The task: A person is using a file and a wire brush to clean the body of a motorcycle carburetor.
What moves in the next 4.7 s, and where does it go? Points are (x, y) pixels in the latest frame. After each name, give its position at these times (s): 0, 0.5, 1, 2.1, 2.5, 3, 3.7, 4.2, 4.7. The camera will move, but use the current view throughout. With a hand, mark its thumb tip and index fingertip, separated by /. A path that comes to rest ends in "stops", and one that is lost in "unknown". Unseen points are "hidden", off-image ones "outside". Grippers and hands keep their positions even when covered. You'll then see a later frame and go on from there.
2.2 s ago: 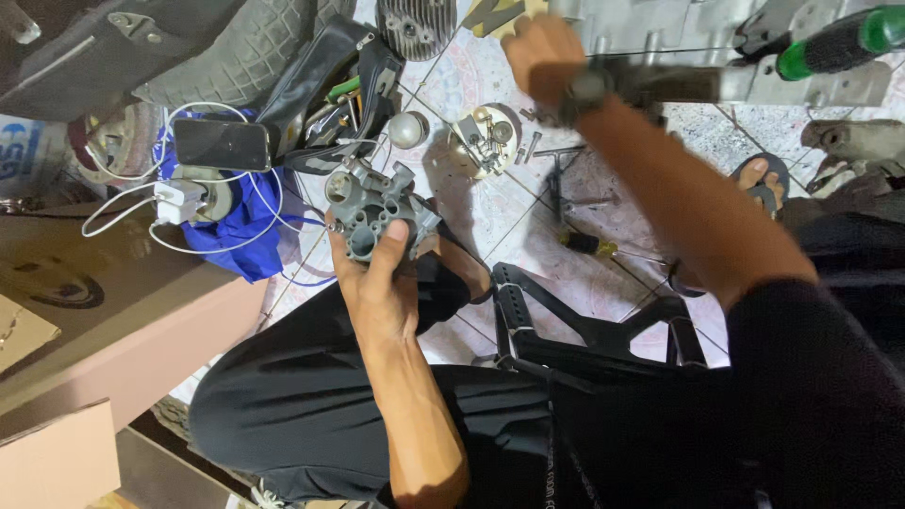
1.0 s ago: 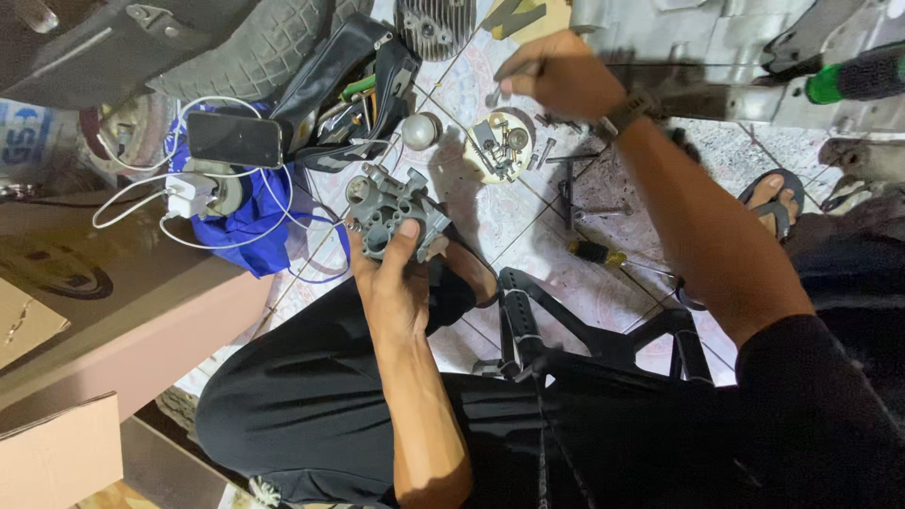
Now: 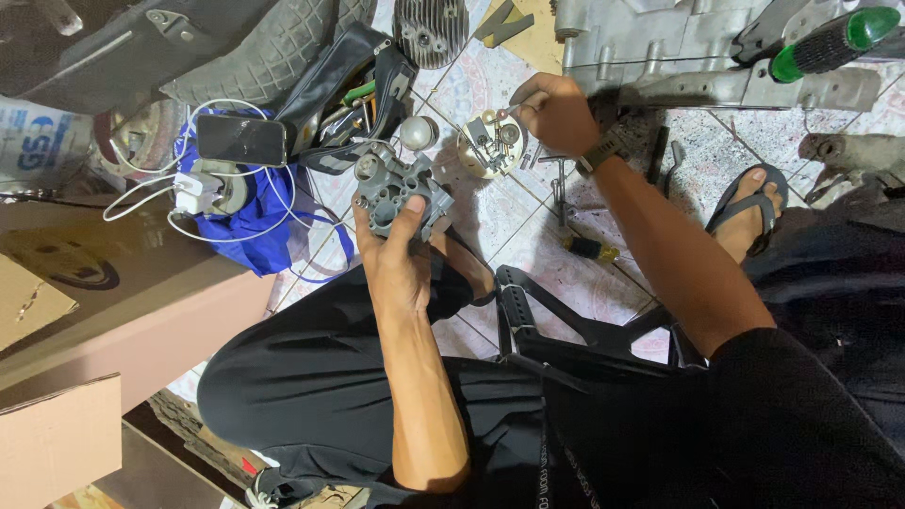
grey metal carburetor body: (400, 194) (400, 194) (398, 194) (509, 256) (567, 318) (564, 320) (541, 301) (535, 280) (551, 304)
left hand: (417, 203)/(375, 175) (418, 203)/(376, 174) (415, 203)/(374, 173) (535, 292)/(484, 208) (583, 340)/(554, 255) (590, 356)/(548, 281) (489, 335)/(498, 254) (469, 305)/(511, 215) (488, 307)/(558, 217)
right hand: (524, 102)/(516, 106) (520, 114)/(518, 110) (514, 120)/(510, 117) (572, 177)/(543, 148) (612, 317)/(608, 288) (608, 296)/(604, 267) (670, 309)/(595, 270) (701, 327)/(696, 270) (581, 374)/(613, 316)

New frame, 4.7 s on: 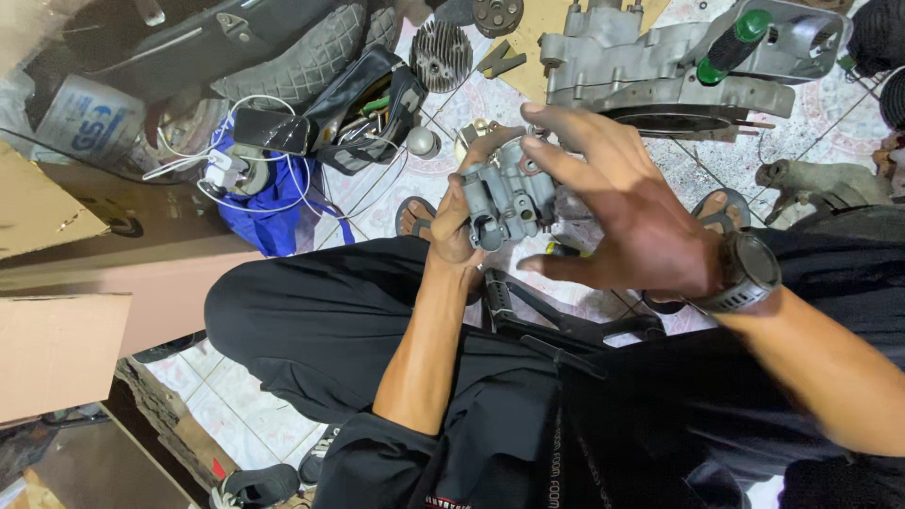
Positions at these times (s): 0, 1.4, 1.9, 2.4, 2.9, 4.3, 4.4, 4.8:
grey metal carburetor body: (506, 195) (446, 130) (499, 135) (520, 123) (532, 147) (565, 165) (565, 172) (574, 173)
dark-handled wire brush: (640, 211) (640, 211) (640, 211) (633, 198) (642, 183) (664, 173) (643, 190) (648, 181)
left hand: (454, 182)/(515, 131) (403, 145)/(437, 100) (464, 145)/(480, 121) (504, 139)/(493, 104) (532, 191)/(508, 93) (589, 209)/(544, 125) (594, 211)/(547, 126) (597, 208)/(545, 125)
right hand: (531, 264)/(532, 139) (718, 67)/(699, 79) (637, 205)/(644, 198) (639, 225)/(651, 218) (679, 212)/(660, 193) (715, 191)/(710, 210) (691, 199)/(690, 213) (681, 191)/(686, 211)

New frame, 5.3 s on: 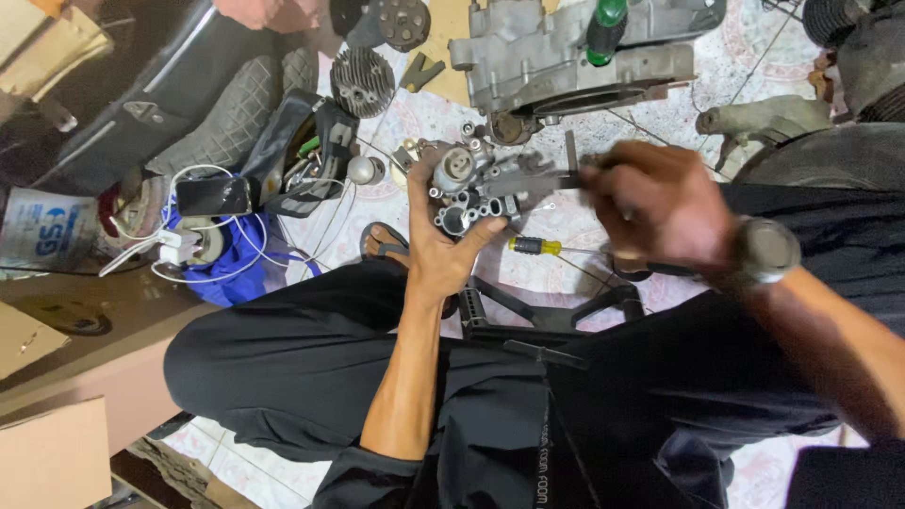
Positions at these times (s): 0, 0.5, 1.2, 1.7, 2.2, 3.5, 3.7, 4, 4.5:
grey metal carburetor body: (474, 188) (473, 191) (474, 197) (495, 204) (504, 208) (489, 190) (477, 191) (489, 197) (489, 200)
dark-handled wire brush: (559, 180) (568, 181) (556, 187) (642, 146) (601, 182) (534, 190) (545, 193) (539, 194) (577, 143)
left hand: (508, 221)/(449, 154) (505, 223)/(439, 159) (501, 233)/(451, 158) (512, 250)/(481, 153) (519, 257)/(495, 158) (524, 210)/(446, 169) (515, 211)/(436, 171) (522, 217)/(440, 175) (521, 242)/(470, 155)
right hand: (605, 174)/(609, 185) (595, 197)/(603, 211) (602, 180)/(602, 194) (614, 137)/(639, 136) (598, 163)/(613, 169) (551, 200)/(547, 193) (574, 209)/(569, 203) (564, 202)/(558, 199) (605, 145)/(593, 146)

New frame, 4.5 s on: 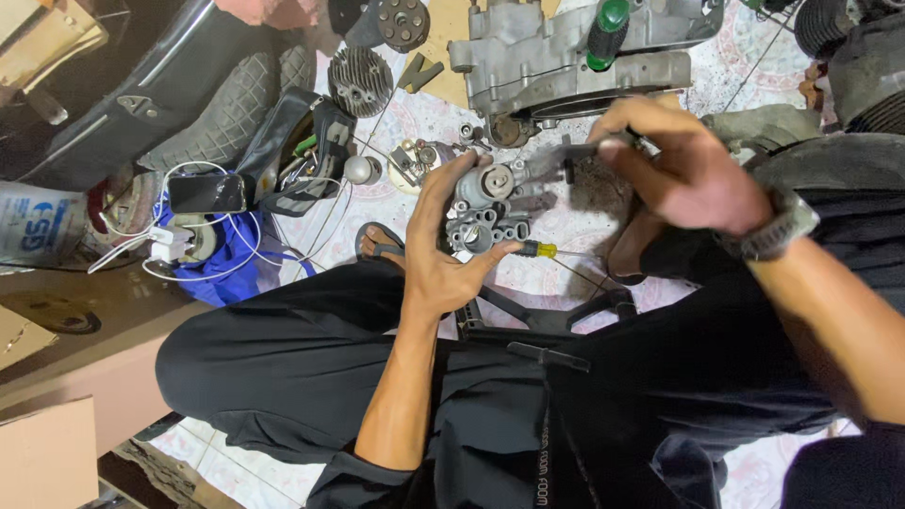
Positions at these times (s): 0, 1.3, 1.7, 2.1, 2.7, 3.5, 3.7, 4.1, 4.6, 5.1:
grey metal carburetor body: (488, 204) (488, 220) (482, 203) (497, 217) (493, 212) (495, 205) (494, 202) (497, 198) (501, 221) (505, 222)
dark-handled wire brush: (580, 150) (587, 169) (606, 183) (560, 236) (631, 159) (561, 187) (556, 178) (568, 160) (570, 124) (578, 132)
left hand: (519, 246)/(469, 159) (501, 268)/(474, 168) (500, 244)/(457, 158) (514, 262)/(483, 169) (510, 261)/(482, 166) (516, 246)/(469, 158) (517, 239)/(472, 157) (520, 233)/(474, 156) (480, 245)/(497, 175) (480, 246)/(501, 175)
right hand: (602, 150)/(591, 151) (601, 167)/(592, 155) (611, 197)/(606, 173) (571, 226)/(543, 217) (620, 183)/(627, 138) (586, 197)/(591, 189) (590, 182)/(585, 187) (587, 180)/(594, 167) (536, 208)/(538, 171) (535, 206)/(541, 179)

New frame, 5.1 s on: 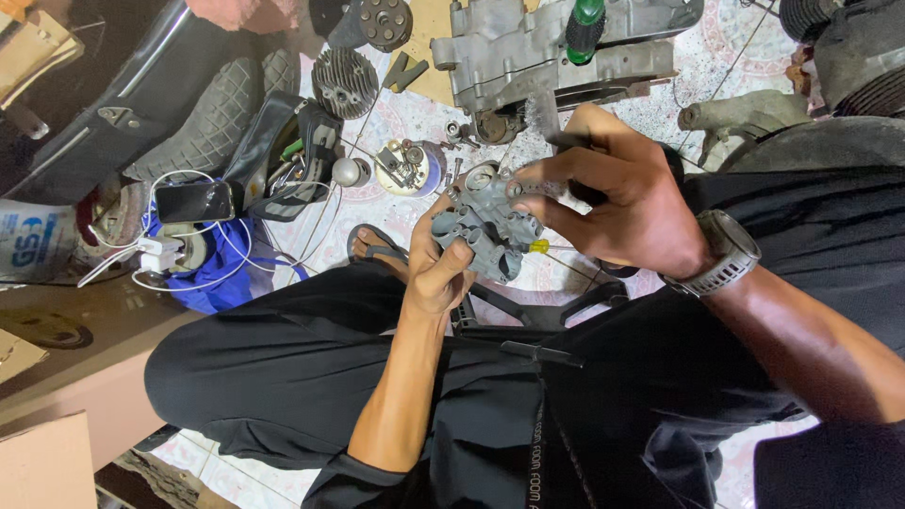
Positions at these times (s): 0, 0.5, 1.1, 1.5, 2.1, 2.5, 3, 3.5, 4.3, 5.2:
grey metal carburetor body: (488, 222) (481, 220) (394, 197) (270, 206) (262, 217) (302, 213) (433, 226) (454, 240) (467, 236) (463, 237)
dark-handled wire brush: (556, 130) (550, 124) (576, 141) (435, 124) (378, 122) (396, 85) (488, 189) (522, 192) (523, 196) (537, 163)
small metal spring: (532, 188) (528, 190) (520, 158) (428, 154) hidden hidden hidden hidden hidden hidden
left hand: (463, 248)/(484, 175) (464, 251)/(471, 169) (375, 231)/(382, 189) (244, 228)/(261, 197) (240, 237)/(251, 203) (286, 243)/(276, 183) (401, 251)/(418, 174) (432, 265)/(445, 184) (442, 269)/(459, 186) (426, 258)/(457, 187)
right hand: (516, 206)/(521, 178) (528, 205)/(537, 186) (527, 164)/(526, 157) (434, 159)/(435, 157) (397, 152)/(401, 153) (414, 105)/(405, 95) (510, 192)/(494, 192) (551, 187)/(543, 202) (554, 208)/(538, 206) (565, 185)/(553, 193)

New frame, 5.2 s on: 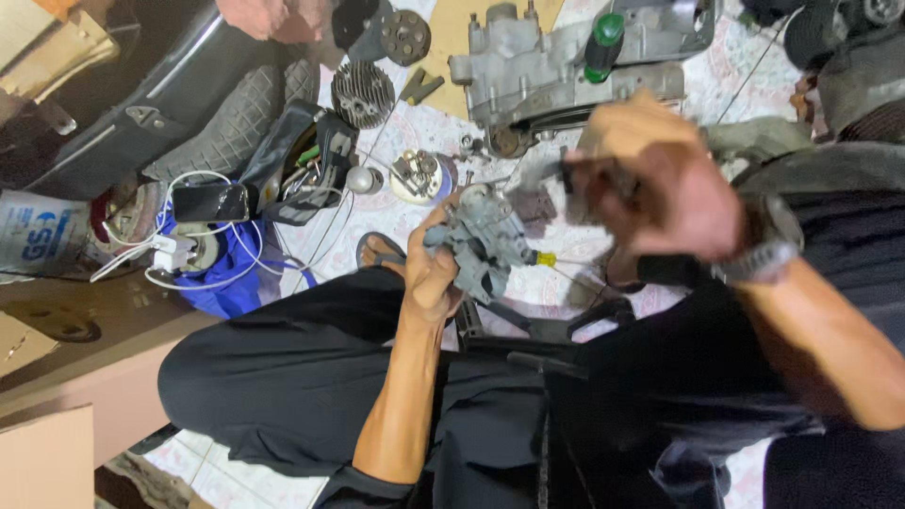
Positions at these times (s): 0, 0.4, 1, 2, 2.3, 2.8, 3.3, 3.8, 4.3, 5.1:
grey metal carburetor body: (482, 239) (485, 240) (484, 235) (491, 235) (491, 235) (488, 225) (493, 219) (495, 223) (494, 224) (487, 222)
dark-handled wire brush: (557, 170) (545, 193) (561, 176) (549, 186) (531, 217) (536, 189) (543, 181) (536, 184) (535, 194) (525, 211)
left hand: (448, 257)/(477, 192) (456, 260)/(478, 188) (472, 277)/(481, 190) (520, 283)/(489, 191) (528, 273)/(491, 194) (527, 257)/(477, 190) (526, 251)/(478, 190) (528, 252)/(477, 191) (528, 248)/(478, 189) (522, 240)/(469, 187)
right hand: (584, 191)/(572, 199) (581, 183)/(557, 198) (595, 190)/(574, 199) (587, 194)/(577, 204) (567, 213)/(554, 216) (576, 198)/(568, 210) (567, 206)/(565, 221) (566, 200)/(554, 212) (564, 201)/(560, 207) (559, 203)/(552, 220)

